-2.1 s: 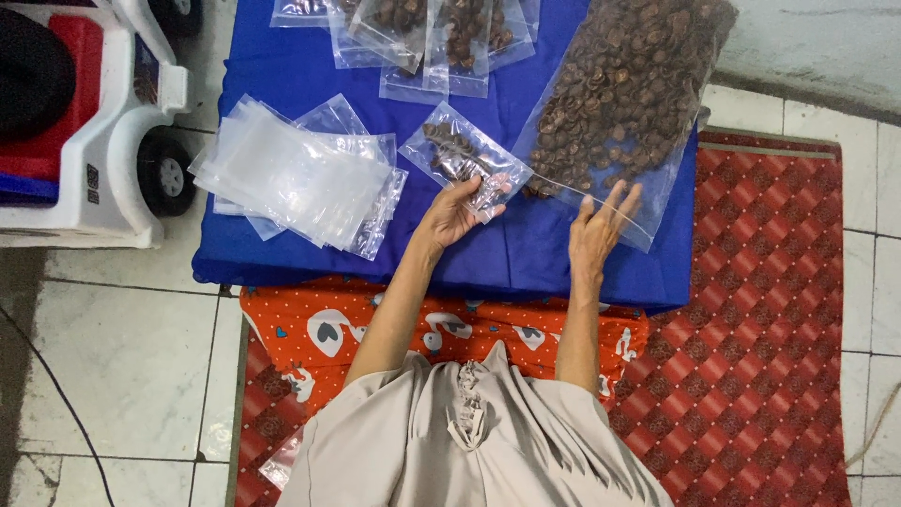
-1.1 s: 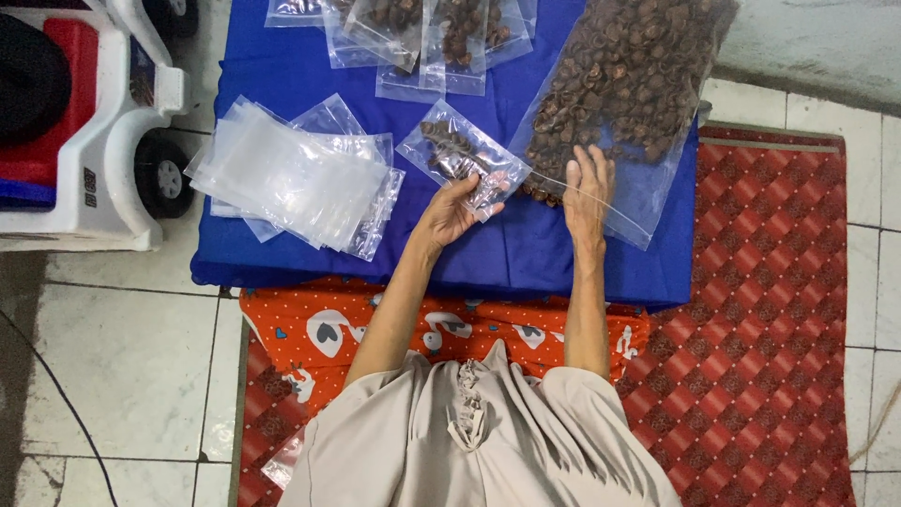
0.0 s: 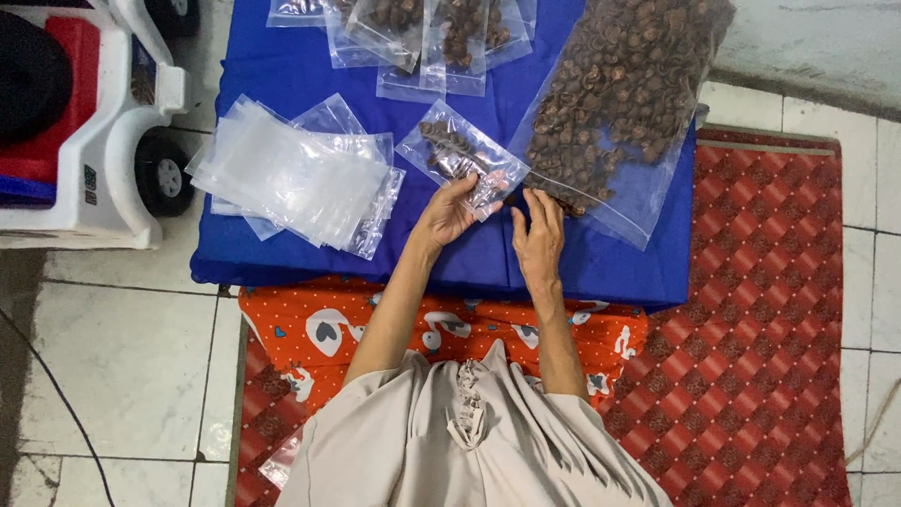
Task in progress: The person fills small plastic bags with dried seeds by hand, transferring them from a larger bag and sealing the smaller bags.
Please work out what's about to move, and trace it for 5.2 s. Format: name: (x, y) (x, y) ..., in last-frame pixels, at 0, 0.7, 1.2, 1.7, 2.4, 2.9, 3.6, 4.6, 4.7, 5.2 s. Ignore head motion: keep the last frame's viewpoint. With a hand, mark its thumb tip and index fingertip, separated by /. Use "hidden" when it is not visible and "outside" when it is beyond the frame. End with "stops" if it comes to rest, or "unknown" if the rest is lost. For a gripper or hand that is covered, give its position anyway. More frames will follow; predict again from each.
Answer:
left hand: (477, 173)/(488, 172) (476, 174)/(485, 175) (476, 175)/(484, 176) (480, 173)/(491, 171) (479, 180)/(490, 173) (484, 182)/(492, 177) (487, 188)/(494, 179) (478, 170)/(489, 170) stops
right hand: (514, 208)/(523, 190) (504, 205)/(514, 198) (522, 201)/(522, 201) (516, 192)/(520, 194) (525, 192)/(520, 192) (511, 188)/(532, 171) (495, 183)/(508, 172) (531, 205)/(531, 190) (531, 207)/(530, 189) (531, 206)/(540, 186)

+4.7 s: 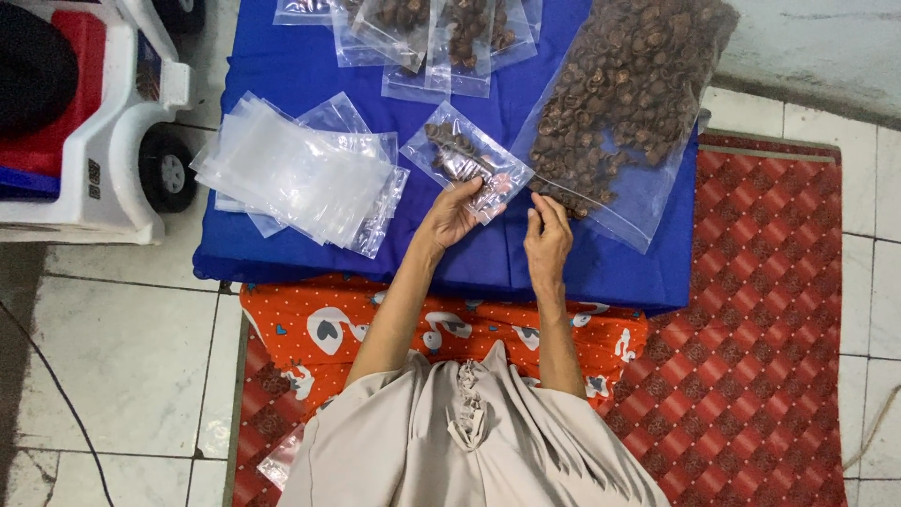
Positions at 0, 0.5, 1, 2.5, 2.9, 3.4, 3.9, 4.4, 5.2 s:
small clear zip bag of dried seeds: (467, 161) (468, 161) (467, 161) (467, 162) (466, 161) (470, 160) (474, 163) (489, 149) (452, 171)
left hand: (483, 177)/(494, 176) (482, 179)/(492, 178) (481, 180)/(491, 178) (482, 179)/(491, 177) (481, 178)/(489, 178) (480, 180)/(489, 178) (488, 190)/(494, 178) (488, 178)/(464, 163) (450, 177)/(494, 175)
right hand: (534, 210)/(533, 193) (534, 210)/(543, 190) (519, 216)/(509, 201) (526, 211)/(527, 196) (525, 211)/(525, 195) (514, 200)/(516, 189) (505, 197)/(511, 187) (521, 189)/(521, 178) (489, 213)/(477, 208)

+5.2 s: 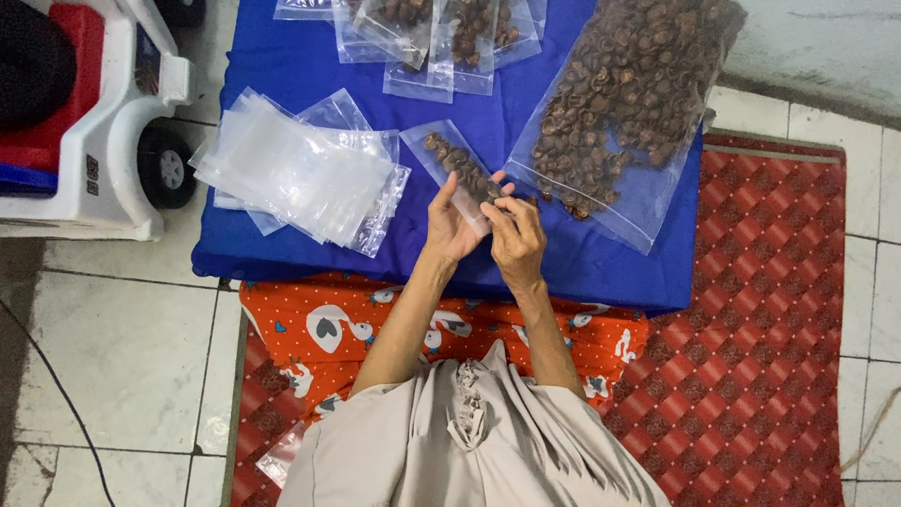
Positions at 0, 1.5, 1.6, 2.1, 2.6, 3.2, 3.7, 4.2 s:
brown dried seed: hidden (532, 208) (532, 208) (534, 209) (542, 228) (518, 225) hidden hidden
right hand: (495, 212)/(482, 206) (580, 227)/(577, 211) (564, 223)/(558, 209) (527, 211)/(533, 195) (522, 215)/(530, 203) (498, 216)/(503, 198) (525, 208)/(521, 195) (513, 206)/(511, 197)

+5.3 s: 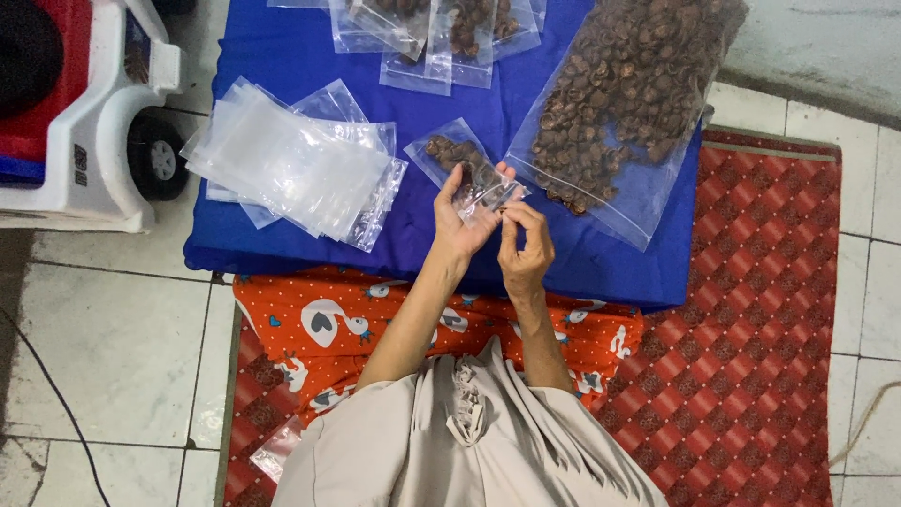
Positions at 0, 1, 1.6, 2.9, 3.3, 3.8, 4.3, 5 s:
brown dried seed: hidden (557, 201) (547, 217) hidden hidden hidden hidden hidden
brown dried seed: hidden hidden (534, 182) (534, 182) (533, 183) (530, 196) (532, 210) (524, 206)
right hand: (506, 212)/(505, 212) (554, 207)/(563, 189) (538, 215)/(547, 203) (540, 198)/(542, 174) (529, 194)/(536, 169) (533, 204)/(529, 190) (530, 213)/(530, 201) (514, 216)/(505, 205)

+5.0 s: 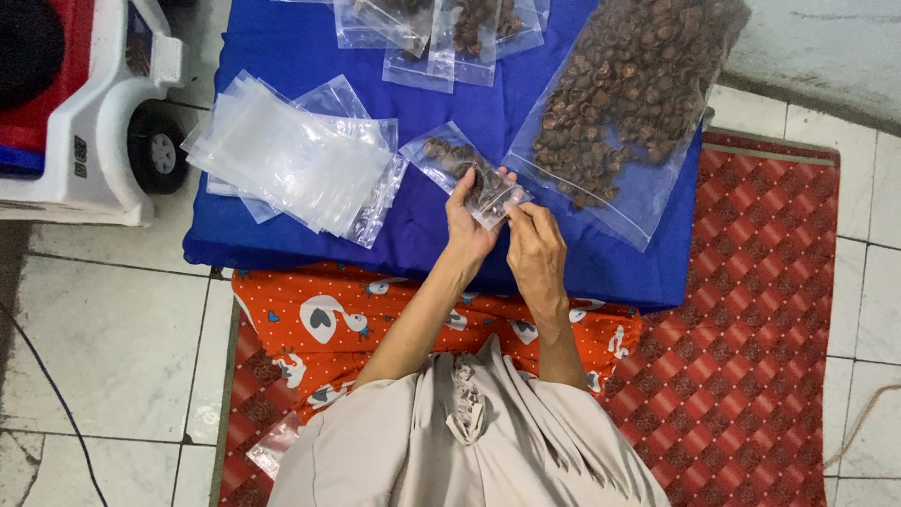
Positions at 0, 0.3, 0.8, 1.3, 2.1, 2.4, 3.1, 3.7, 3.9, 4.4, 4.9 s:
right hand: (514, 219)/(506, 208) (515, 208)/(518, 193) (514, 212)/(510, 184) (492, 244)/(506, 185) (497, 244)/(507, 202) (545, 231)/(556, 201) (516, 225)/(523, 199) (537, 216)/(532, 201) (523, 216)/(533, 199) (506, 211)/(515, 189) (544, 232)/(543, 221)

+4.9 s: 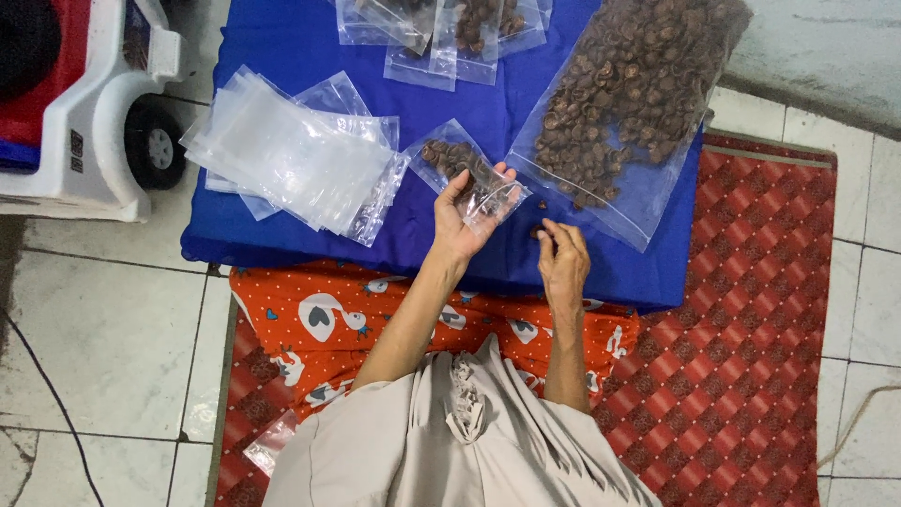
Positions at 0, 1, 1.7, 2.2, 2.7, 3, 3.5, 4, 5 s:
left hand: (470, 174)/(491, 168) (473, 176)/(498, 170) (467, 177)/(492, 169) (467, 176)/(490, 169) (467, 176)/(489, 169) (468, 176)/(491, 169) (474, 179)/(501, 169) (478, 181)/(494, 179) (489, 192)/(493, 180)
right hand: (544, 232)/(544, 221) (516, 215)/(517, 209) (548, 210)/(547, 200) (545, 215)/(548, 202) (549, 210)/(549, 207) (553, 214)/(550, 211) (504, 216)/(503, 211) (505, 217)/(504, 206) (498, 247)/(482, 218)

